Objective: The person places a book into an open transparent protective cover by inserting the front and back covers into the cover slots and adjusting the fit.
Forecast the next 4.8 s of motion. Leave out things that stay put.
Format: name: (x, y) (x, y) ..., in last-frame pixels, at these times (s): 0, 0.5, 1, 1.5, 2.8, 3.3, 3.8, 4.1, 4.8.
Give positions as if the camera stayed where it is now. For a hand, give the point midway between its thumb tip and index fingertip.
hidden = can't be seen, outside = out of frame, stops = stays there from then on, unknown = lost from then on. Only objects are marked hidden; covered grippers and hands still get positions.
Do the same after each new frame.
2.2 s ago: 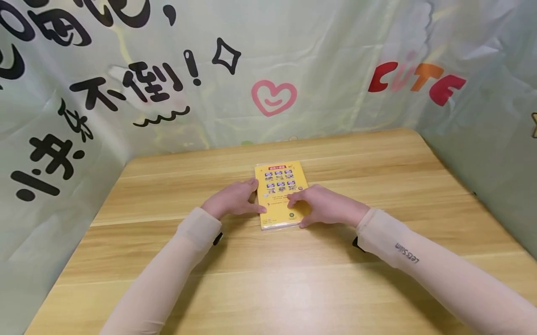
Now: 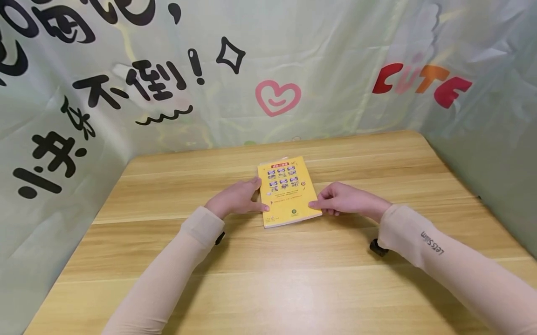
yellow book in transparent cover: (288, 192) (286, 190) (286, 190) (283, 190) (279, 192) (278, 194) (283, 195) (285, 191) (299, 180)
left hand: (270, 194) (270, 200) (274, 192) (294, 165) (288, 160) (287, 162) (287, 157) (287, 151) (295, 141)
right hand: (322, 210) (321, 212) (313, 214) (312, 216) (310, 216) (312, 221) (313, 220) (320, 200) (342, 159)

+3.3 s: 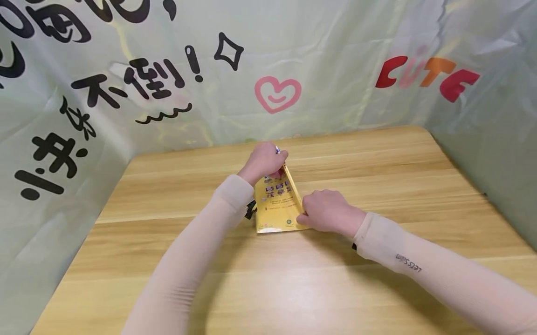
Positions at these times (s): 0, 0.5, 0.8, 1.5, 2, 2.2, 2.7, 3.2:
yellow book in transparent cover: (279, 193) (283, 194) (286, 189) (299, 179) (322, 178) (328, 178) (313, 191) (300, 200)
left hand: (287, 160) (287, 155) (288, 149) (295, 139) (304, 136) (305, 134) (292, 153) (279, 166)
right hand: (313, 220) (314, 219) (321, 199) (344, 157) (360, 141) (365, 135) (367, 136) (362, 140)

